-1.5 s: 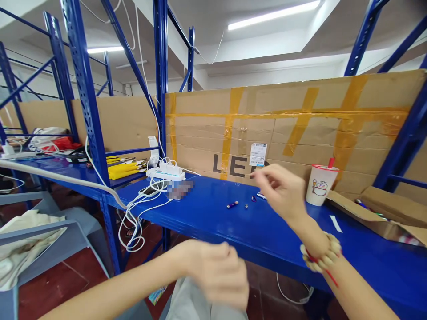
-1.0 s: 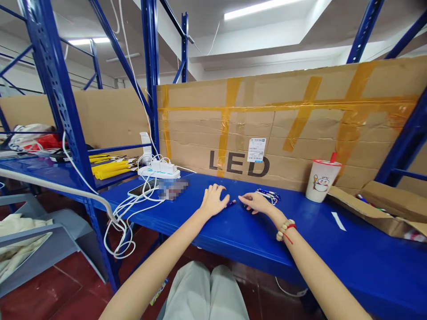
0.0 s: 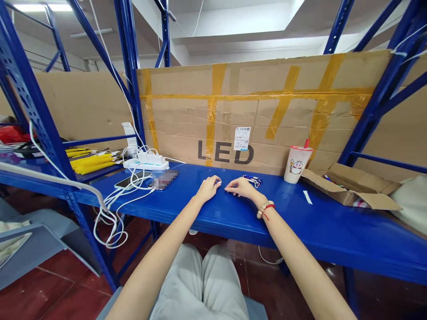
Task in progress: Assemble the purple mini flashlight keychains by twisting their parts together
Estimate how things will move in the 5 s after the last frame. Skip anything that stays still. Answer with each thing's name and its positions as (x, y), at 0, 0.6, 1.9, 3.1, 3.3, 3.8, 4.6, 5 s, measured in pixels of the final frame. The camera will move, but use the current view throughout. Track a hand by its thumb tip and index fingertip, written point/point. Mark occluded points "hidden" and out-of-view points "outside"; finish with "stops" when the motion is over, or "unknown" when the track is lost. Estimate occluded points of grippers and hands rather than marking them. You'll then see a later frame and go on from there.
small round flashlight cap: (226, 191) (229, 174) (226, 181) hidden hidden hidden hidden hidden
left hand: (220, 183)/(221, 182) (220, 177)/(220, 173) (224, 184)/(225, 184) (224, 182)/(226, 183) (225, 183)/(227, 184) (224, 185)/(226, 185) stops
right hand: (225, 190)/(225, 191) (229, 173)/(227, 174) (226, 182)/(226, 184) (227, 181)/(226, 182) (226, 182)/(226, 183) stops

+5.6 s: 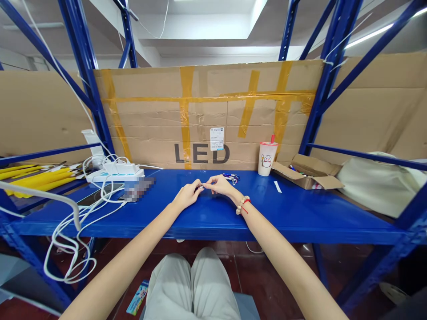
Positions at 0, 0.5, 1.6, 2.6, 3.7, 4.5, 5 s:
left hand: (203, 188)/(202, 189) (204, 188)/(203, 187) (197, 180)/(198, 181) (201, 182)/(204, 182) (204, 187)/(207, 185) stops
right hand: (202, 186)/(206, 188) (201, 182)/(207, 189) (221, 164)/(217, 166) (203, 178)/(203, 182) (203, 187)/(206, 188) (203, 183)/(205, 184) (204, 185)/(205, 184)

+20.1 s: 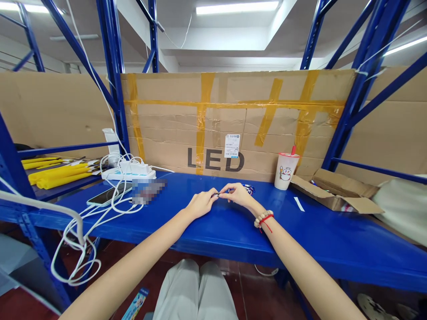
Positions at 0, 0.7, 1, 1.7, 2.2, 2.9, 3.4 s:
right hand: (218, 197)/(220, 195) (222, 198)/(222, 200) (225, 195)/(223, 198) (221, 194)/(228, 202) (223, 190)/(223, 197) stops

